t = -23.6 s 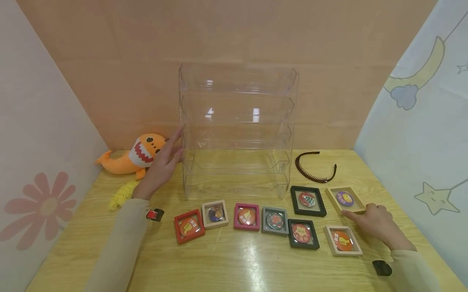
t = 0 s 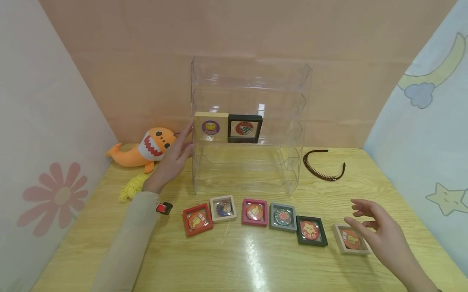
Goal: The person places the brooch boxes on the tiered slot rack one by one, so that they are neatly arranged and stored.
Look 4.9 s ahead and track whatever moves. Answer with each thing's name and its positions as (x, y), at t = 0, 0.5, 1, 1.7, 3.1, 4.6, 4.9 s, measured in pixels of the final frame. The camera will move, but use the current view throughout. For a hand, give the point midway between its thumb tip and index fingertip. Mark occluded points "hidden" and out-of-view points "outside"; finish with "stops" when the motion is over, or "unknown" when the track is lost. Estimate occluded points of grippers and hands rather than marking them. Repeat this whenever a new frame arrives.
cream box with orange brooch: (352, 239) (352, 239) (352, 239) (352, 239) (359, 241) (323, 214) (309, 209)
right hand: (356, 211) (364, 226) (370, 231) (366, 239) (377, 240) (344, 217) (328, 211)

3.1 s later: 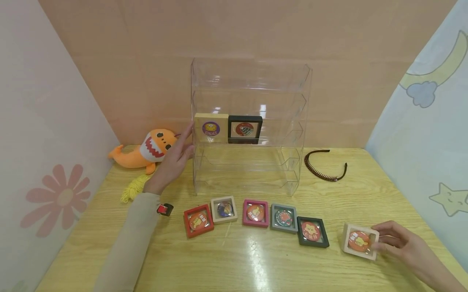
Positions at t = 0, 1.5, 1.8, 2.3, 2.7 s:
cream box with orange brooch: (361, 242) (324, 215) (309, 210) (289, 203) (273, 196)
right hand: (379, 241) (345, 218) (329, 212) (307, 204) (290, 196)

